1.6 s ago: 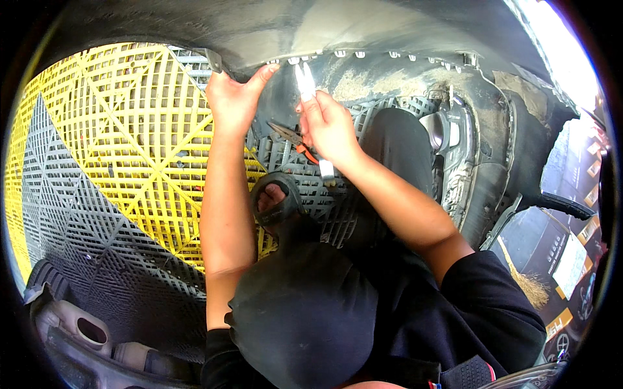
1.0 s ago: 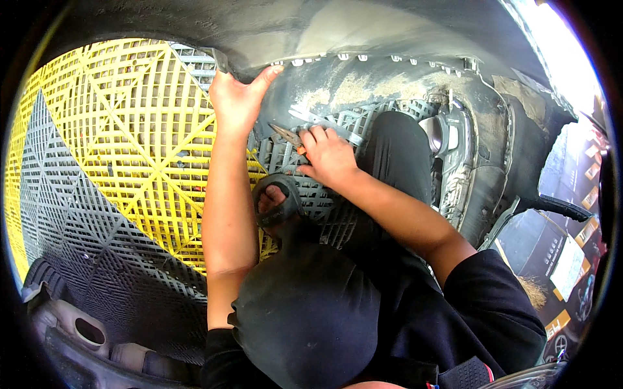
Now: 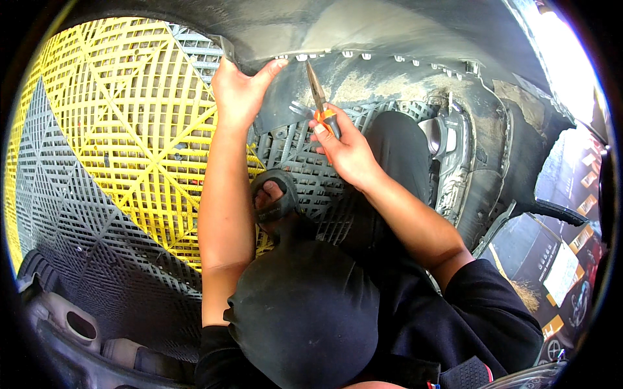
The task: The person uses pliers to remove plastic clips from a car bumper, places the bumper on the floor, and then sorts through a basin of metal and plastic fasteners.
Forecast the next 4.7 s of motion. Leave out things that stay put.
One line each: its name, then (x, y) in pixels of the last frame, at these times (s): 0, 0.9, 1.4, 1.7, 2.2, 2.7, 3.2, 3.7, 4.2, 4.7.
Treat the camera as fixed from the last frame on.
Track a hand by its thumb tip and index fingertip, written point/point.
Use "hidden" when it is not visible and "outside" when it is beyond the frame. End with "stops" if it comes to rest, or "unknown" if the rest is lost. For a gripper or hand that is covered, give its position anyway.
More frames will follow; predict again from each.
orange-handled needle-nose pliers: (322, 113) (313, 106) (310, 117) (308, 115) (306, 116) (303, 112) (303, 109) (303, 112) (306, 114) (308, 110)
right hand: (316, 127)/(320, 109) (303, 122)/(312, 102) (305, 136)/(313, 109) (303, 133)/(310, 105) (303, 134)/(309, 111) (297, 127)/(304, 103) (298, 126)/(305, 102) (297, 131)/(302, 107) (302, 133)/(309, 106) (303, 128)/(310, 104)

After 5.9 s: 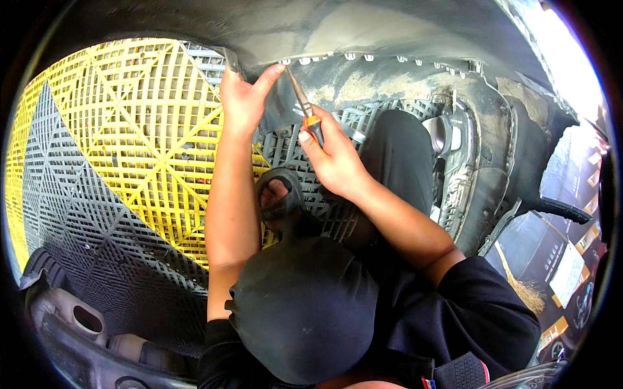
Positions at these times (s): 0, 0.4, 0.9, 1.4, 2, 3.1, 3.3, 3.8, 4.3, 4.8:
orange-handled needle-nose pliers: (309, 116) (308, 114) (306, 112) (300, 116) (372, 104) (402, 97) (392, 97) (325, 121) (314, 108) (310, 105)
black car bumper: (432, 79) (432, 78) (436, 79) (447, 82) (449, 83) (450, 83) (449, 82) (442, 83) (436, 81) (432, 79)
left hand: (282, 66)/(260, 47) (283, 65)/(260, 46) (281, 63)/(256, 46) (274, 66)/(252, 53) (271, 65)/(250, 49) (268, 65)/(244, 48) (270, 65)/(245, 46) (280, 65)/(254, 45) (280, 63)/(257, 54) (280, 61)/(255, 45)
right hand: (302, 134)/(312, 105) (302, 133)/(310, 108) (300, 128)/(310, 104) (293, 133)/(303, 108) (366, 117)/(374, 101) (395, 105)/(402, 95) (382, 105)/(391, 96) (319, 136)/(326, 119) (311, 123)/(316, 104) (304, 119)/(313, 99)

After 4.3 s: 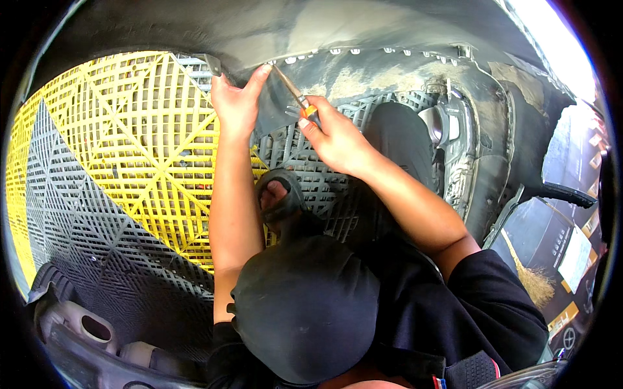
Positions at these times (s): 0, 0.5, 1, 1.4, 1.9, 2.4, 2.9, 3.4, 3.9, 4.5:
orange-handled needle-nose pliers: (306, 107) (302, 105) (299, 110) (377, 116) (419, 94) (423, 90) (414, 88) (426, 96) (404, 90) (404, 88)
black car bumper: (426, 70) (422, 69) (424, 70) (444, 70) (440, 65) (440, 67) (435, 65) (435, 65) (434, 67) (428, 69)
left hand: (268, 65)/(245, 58) (268, 63)/(242, 50) (266, 67)/(238, 54) (264, 63)/(228, 52) (252, 63)/(225, 52) (257, 63)/(226, 51) (254, 60)/(226, 50) (253, 62)/(226, 52) (252, 62)/(225, 51) (245, 66)/(225, 56)
right hand: (303, 122)/(308, 103) (296, 119)/(304, 99) (296, 123)/(304, 102) (370, 122)/(373, 112) (414, 97)/(413, 93) (417, 94)/(418, 91) (409, 90)/(408, 87) (422, 102)/(427, 93) (399, 96)/(401, 92) (399, 96)/(403, 90)

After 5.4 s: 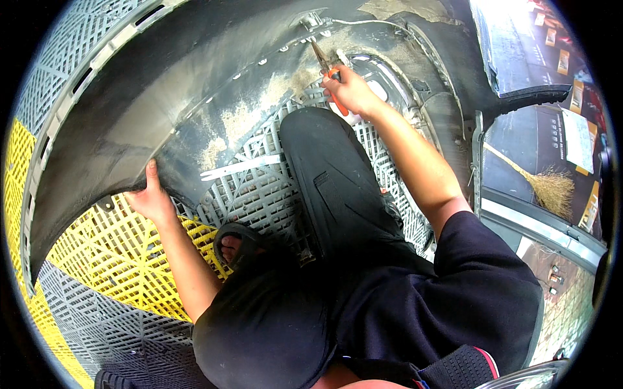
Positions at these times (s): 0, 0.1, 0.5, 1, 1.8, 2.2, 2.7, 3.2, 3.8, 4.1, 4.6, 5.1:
orange-handled needle-nose pliers: (329, 75) (328, 74) (326, 75) (341, 75) (343, 64) (337, 83) (303, 71) (310, 74) (240, 221) (237, 165) (235, 173) (234, 180)
left hand: (150, 160)/(133, 161) (149, 161)/(132, 162) (150, 169)/(136, 170) (149, 167)/(135, 171) (149, 161)/(133, 163) (150, 154)/(131, 159) (150, 161)/(133, 163) (151, 159)/(137, 167) (145, 189)/(129, 188) (135, 188)/(123, 188) (144, 125)/(138, 105) (181, 123)/(188, 99)
right hand: (323, 79)/(326, 74) (321, 80)/(324, 75) (321, 83)/(326, 76) (336, 77)/(338, 72) (335, 69)/(341, 70) (331, 86)/(331, 83) (293, 62)/(304, 59) (297, 66)/(306, 66) (257, 226)/(235, 212) (250, 169)/(245, 158) (250, 183)/(240, 172) (252, 181)/(246, 175)

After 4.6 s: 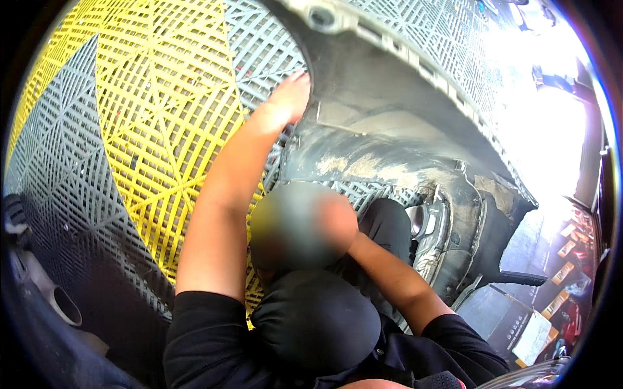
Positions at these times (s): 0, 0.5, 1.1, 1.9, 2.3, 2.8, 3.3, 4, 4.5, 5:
orange-handled needle-nose pliers: (319, 198) (310, 201) hidden hidden hidden hidden (360, 263) (381, 333) hidden outside
flat metal forked pry tool: hidden hidden hidden hidden hidden hidden hidden (394, 323) outside outside
long chrome trim strip: hidden (366, 99) (372, 106) (213, 60) (134, 307) hidden outside stops
left hand: (311, 103)/(318, 86) (324, 130)/(345, 123) (330, 101)/(341, 93) (208, 160)/(201, 161) outside outside outside outside outside outside
right hand: (318, 213)/(320, 200) (322, 214)/(321, 206) (311, 216)/(308, 201) (318, 211)/(319, 202) (316, 218)/(318, 203) (352, 250)/(352, 240) (352, 274)/(353, 260) (366, 327)/(371, 328) unknown

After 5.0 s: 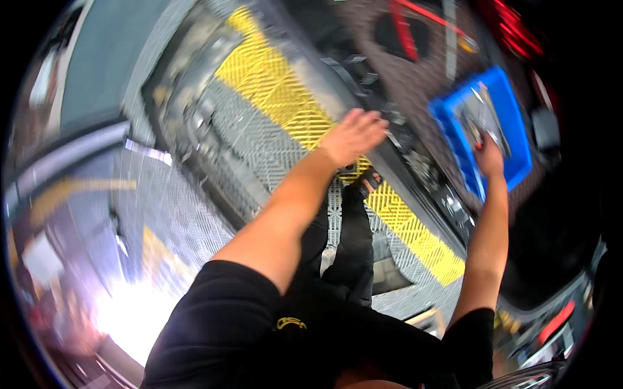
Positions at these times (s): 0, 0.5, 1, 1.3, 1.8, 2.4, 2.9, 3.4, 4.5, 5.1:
black car bumper: (214, 156) (214, 156) (214, 156) (214, 156) (214, 156) (214, 156) (214, 156) (214, 156) (214, 198) (209, 194)
left hand: (363, 143)/(382, 129) (318, 190)/(320, 173) (236, 262)/(236, 261) (215, 192)/(210, 190) (181, 204)/(177, 205) (177, 233)/(188, 235) (146, 219)/(152, 220) (148, 204)/(152, 201) (152, 151)/(156, 143) (149, 143)/(152, 141)
right hand: (479, 149)/(479, 130) (391, 110)/(394, 94) (49, 185)/(38, 186) (134, 132)/(129, 127) (263, 107)/(274, 106) (227, 155)/(244, 158) (188, 218)/(203, 232) (178, 255)/(193, 259) (238, 243)/(251, 236) (235, 244)/(245, 236)

